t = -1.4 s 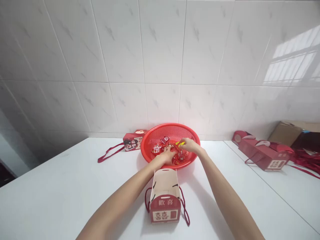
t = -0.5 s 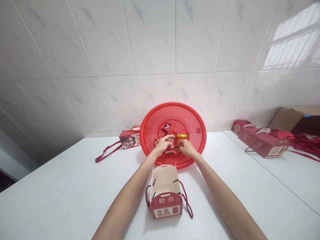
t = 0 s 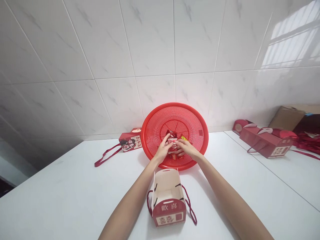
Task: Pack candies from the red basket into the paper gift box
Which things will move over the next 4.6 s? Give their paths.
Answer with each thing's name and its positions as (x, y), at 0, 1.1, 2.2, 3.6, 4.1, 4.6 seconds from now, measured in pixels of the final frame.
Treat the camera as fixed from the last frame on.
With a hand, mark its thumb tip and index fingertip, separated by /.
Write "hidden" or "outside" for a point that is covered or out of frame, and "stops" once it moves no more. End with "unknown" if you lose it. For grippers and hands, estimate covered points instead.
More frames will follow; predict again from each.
bunch of red snack packets: (173, 145) (176, 146) (172, 144) (175, 149) (170, 163) (167, 192)
yellow and red candy packet: (183, 139) (180, 145) hidden hidden (172, 146) (172, 146)
left hand: (173, 142)/(169, 133) (176, 155)/(173, 150) (175, 145)/(169, 144) unknown
right hand: (174, 142)/(173, 143) (184, 137)/(185, 138) (172, 145)/(173, 143) (174, 153)/(171, 148) (160, 172)/(166, 171) (173, 149)/(173, 151)

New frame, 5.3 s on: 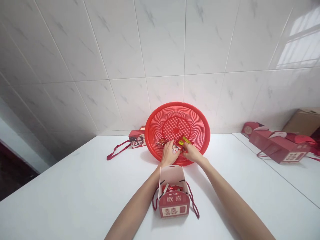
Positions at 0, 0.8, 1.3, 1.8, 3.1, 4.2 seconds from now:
left hand: (179, 151)/(175, 140) (177, 151)/(177, 143) (176, 151)/(179, 144) (179, 151)/(182, 144) (177, 156)/(175, 149) (174, 155)/(173, 145)
right hand: (184, 154)/(181, 149) (182, 152)/(179, 149) (187, 141)/(184, 140) (186, 143)/(187, 137) (190, 147)/(187, 141) (186, 154)/(184, 149)

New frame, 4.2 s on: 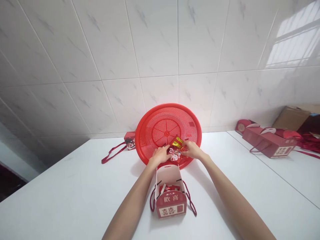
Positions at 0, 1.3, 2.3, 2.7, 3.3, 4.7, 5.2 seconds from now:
red plastic basket: (169, 136) (166, 137) (175, 147) stops
yellow and red candy packet: (178, 143) (177, 145) (181, 158) (180, 159) (183, 157) stops
small dark red candy packet with round logo: (170, 151) hidden hidden (170, 163) (177, 160) (181, 140) (181, 139)
left hand: (171, 155)/(169, 145) (173, 150)/(170, 144) (169, 165)/(173, 156) (169, 153)/(172, 150) (173, 164)/(179, 162) (171, 168)/(177, 174) (171, 161)/(178, 164)
right hand: (183, 153)/(181, 149) (190, 139)/(188, 142) (182, 165)/(194, 159) (180, 164)/(189, 164) (181, 165)/(183, 163) (182, 137)/(186, 138) (184, 137)/(186, 138)

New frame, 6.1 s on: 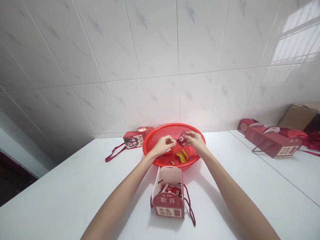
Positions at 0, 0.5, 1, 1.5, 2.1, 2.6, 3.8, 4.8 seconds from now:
red and white patterned candy packet: (167, 148) (167, 148) (167, 148) (167, 148) (167, 148) (167, 148) (172, 148) (174, 150)
small red and gold wrapped candy: (172, 141) (172, 142) (173, 142) (171, 142) (164, 141) hidden hidden hidden
left hand: (178, 144)/(173, 144) (175, 147)/(176, 140) (175, 147)/(177, 142) (175, 143)/(175, 143) (162, 144)/(166, 144) (162, 163)/(162, 157) (168, 150)/(168, 148) (175, 159)/(172, 158)

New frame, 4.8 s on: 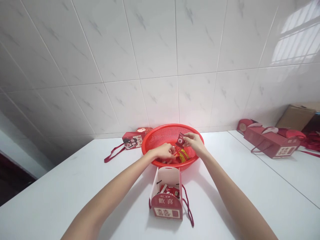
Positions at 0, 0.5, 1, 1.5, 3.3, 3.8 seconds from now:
open red paper gift box with cord handles: (166, 194) (166, 194) (166, 194) (166, 194) (169, 215) (174, 208)
small dark red candy packet with round logo: (181, 140) (181, 141) (180, 141) (181, 140) (173, 142) (174, 148)
left hand: (174, 160)/(171, 158) (170, 148)/(173, 147) (172, 161)/(175, 160) (181, 163)/(183, 161) (164, 235)/(163, 201) (170, 231)/(169, 195)
right hand: (183, 138)/(182, 138) (182, 138)/(182, 138) (183, 138)/(181, 137) (183, 137)/(182, 137) (180, 137)/(176, 137) (178, 149)/(173, 148)

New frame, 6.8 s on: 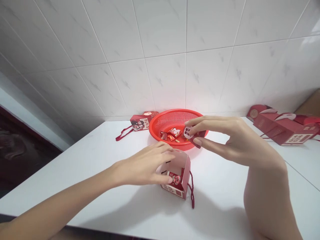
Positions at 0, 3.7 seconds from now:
right hand: (196, 139)/(190, 140) (190, 171)/(181, 171)

